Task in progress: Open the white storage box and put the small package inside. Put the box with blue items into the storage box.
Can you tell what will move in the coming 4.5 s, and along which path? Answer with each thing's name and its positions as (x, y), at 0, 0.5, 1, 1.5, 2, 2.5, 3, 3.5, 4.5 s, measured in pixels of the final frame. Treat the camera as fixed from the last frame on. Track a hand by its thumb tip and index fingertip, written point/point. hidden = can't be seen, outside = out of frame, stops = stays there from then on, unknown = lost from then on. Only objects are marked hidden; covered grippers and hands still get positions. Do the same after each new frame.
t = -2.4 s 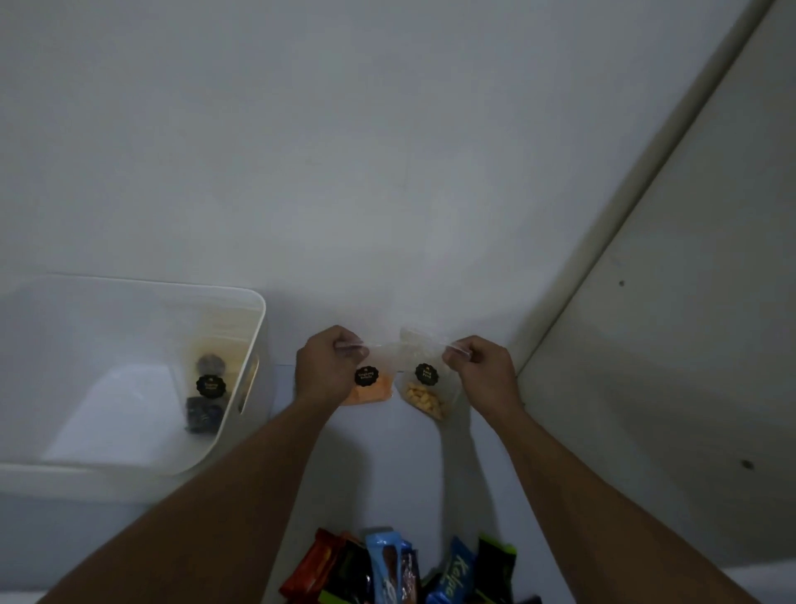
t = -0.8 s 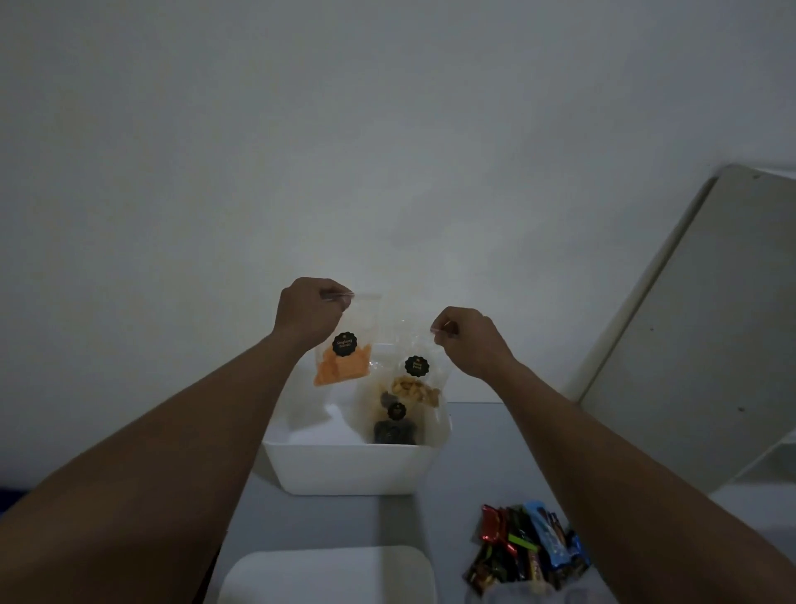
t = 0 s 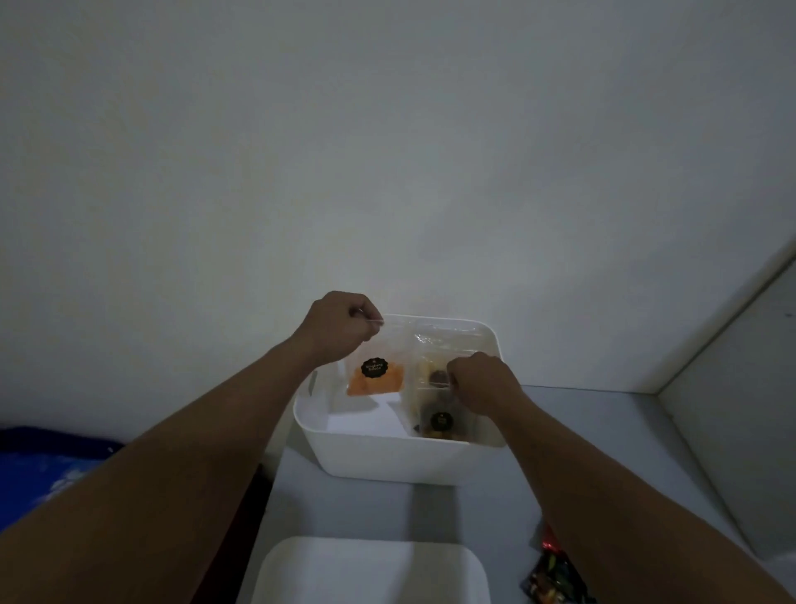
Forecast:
clear pouch of orange snacks: (376, 366) (430, 381) (448, 417) (457, 425) (449, 431) stops
left hand: (375, 325)/(380, 326) (428, 339)/(434, 338) (451, 389)/(451, 383) (457, 400)/(461, 395) (460, 389)/(457, 390) (554, 429)/(522, 404) outside/(572, 590) outside outside
right hand: (457, 379)/(455, 375) (493, 371)/(497, 347) (499, 375)/(504, 348) (507, 390)/(509, 351) (502, 381)/(506, 362) (596, 439)/(602, 415) outside outside outside

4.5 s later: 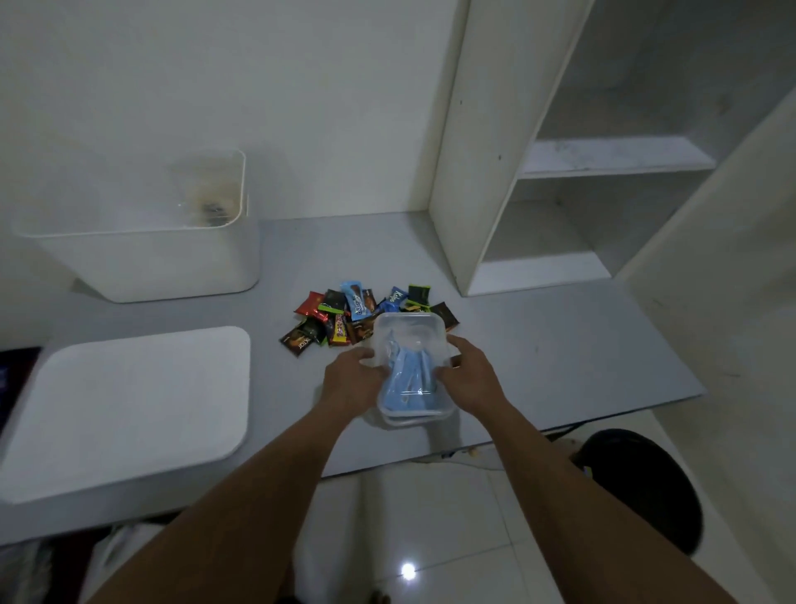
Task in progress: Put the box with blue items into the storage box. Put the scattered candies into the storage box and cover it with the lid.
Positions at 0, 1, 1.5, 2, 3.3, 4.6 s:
clear box of light blue packets: (412, 365) (338, 295) (149, 173) (101, 166) (146, 241) (139, 230)
clear box of red and blue packets: (414, 421) (346, 353) (172, 227) (118, 211) hidden hidden
left hand: (392, 366)/(377, 352) (300, 291)/(282, 250) (62, 149)/(52, 109) (20, 137)/(22, 111) (108, 223)/(101, 205) (302, 270)/(289, 250)
right hand: (437, 372)/(442, 339) (360, 296)/(376, 247) (150, 145)/(165, 105) (94, 142)/(118, 113) (141, 223)/(152, 199) (337, 272)/(356, 250)

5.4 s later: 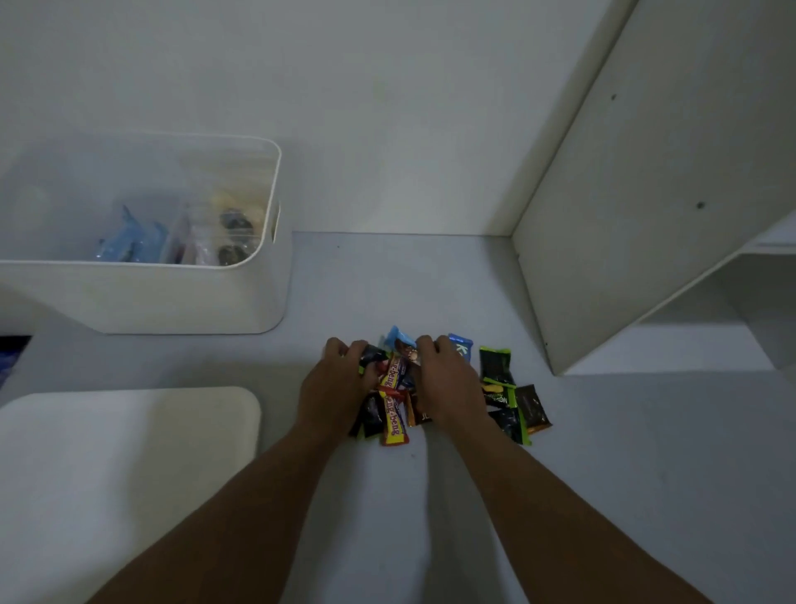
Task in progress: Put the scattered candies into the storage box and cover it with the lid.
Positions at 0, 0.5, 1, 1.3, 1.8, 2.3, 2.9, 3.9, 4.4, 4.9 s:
candy handful with black-green wrappers: (369, 361) (330, 284) (56, 131) (50, 132) (152, 158) hidden hidden hidden hidden hidden
candy handful with light blue and brown wrappers: (408, 351) (402, 269) (206, 148) (178, 176) hidden hidden hidden hidden hidden hidden
candy handful with red and black wrappers: hidden (364, 389) (364, 389) (364, 389) (364, 389) (364, 389) (367, 384) (331, 315) (128, 166) (144, 187)
candy handful with blue and black wrappers: (461, 349) (461, 349) (461, 349) (461, 349) (461, 349) (461, 349) (433, 371) (405, 302) (166, 117) (152, 219)
left hand: (374, 364)/(364, 351) (338, 291)/(333, 276) (77, 140)/(69, 132) (70, 138)/(58, 127) (168, 157)/(162, 150) (197, 233)/(181, 221) (383, 411)/(357, 363) (329, 318)/(314, 308) (82, 151)/(59, 151) (108, 175)/(94, 173)
right hand: (418, 368)/(421, 348) (408, 282)/(418, 275) (218, 166)/(236, 163) (179, 187)/(205, 178) (244, 195)/(263, 192) (259, 216)/(289, 197) (404, 380)/(431, 338) (388, 302)/(410, 275) (148, 107)/(195, 84) (166, 184)/(200, 167)

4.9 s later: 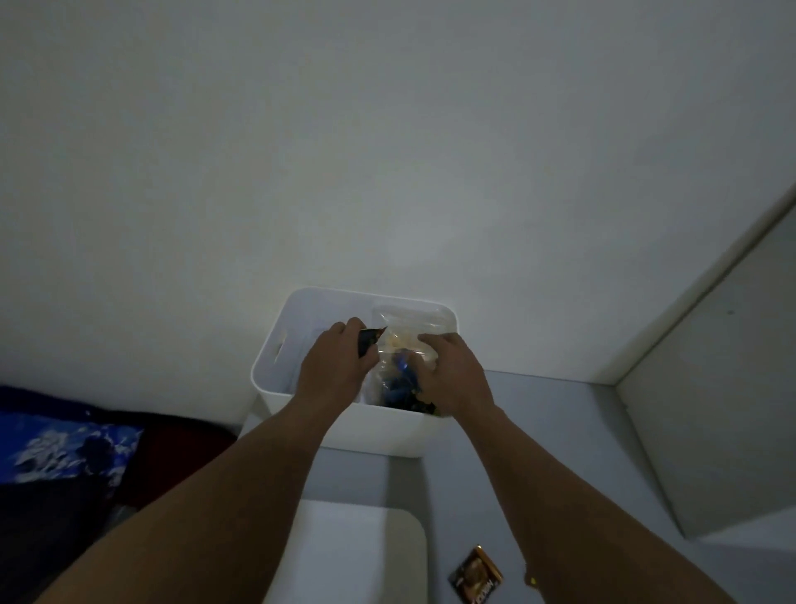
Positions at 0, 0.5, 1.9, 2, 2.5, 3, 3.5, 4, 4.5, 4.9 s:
candy handful with red-yellow and brown wrappers: (549, 555) (549, 555) (536, 508) (533, 509) (522, 513) (459, 389) (377, 334) hidden hidden hidden
candy handful with black-green and dark brown wrappers: hidden hidden (594, 523) (591, 523) (577, 526) (510, 384) hidden hidden hidden hidden
left hand: (376, 344)/(361, 338) (423, 370)/(404, 358) (548, 538)/(536, 507) (541, 532)/(532, 512) (512, 528)/(514, 518) (457, 388)/(450, 379) (378, 334)/(370, 328) (432, 353)/(422, 346) (384, 416)/(349, 385) (267, 535)/(233, 485)
right hand: (410, 352)/(421, 335) (452, 370)/(458, 364) (584, 536)/(586, 518) (581, 533)/(584, 517) (569, 530)/(568, 516) (495, 387)/(494, 361) (413, 359)/(418, 346) (452, 369)/(456, 360) (437, 402)/(452, 394) (375, 514)/(419, 469)

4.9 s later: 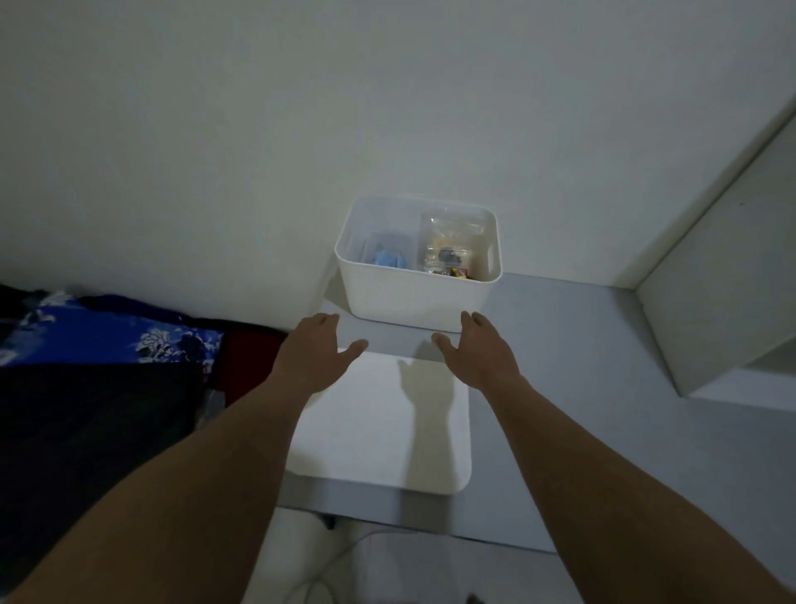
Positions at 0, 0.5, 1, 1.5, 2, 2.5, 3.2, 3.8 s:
white storage box lid: (379, 420) (377, 418) (380, 420) (387, 349) (404, 256) (423, 234) stops
left hand: (364, 339)/(334, 316) (343, 420)/(308, 382) (327, 401)/(303, 389) (311, 325)/(306, 307) (316, 231)/(310, 217) (359, 220)/(354, 212) (356, 220)/(343, 204) (387, 223)/(365, 202)
right hand: (437, 332)/(466, 313) (420, 433)/(463, 405) (433, 427)/(462, 423) (462, 362)/(491, 339) (493, 263)/(500, 255) (491, 237)/(497, 241) (479, 237)/(502, 225) (474, 237)/(491, 224)

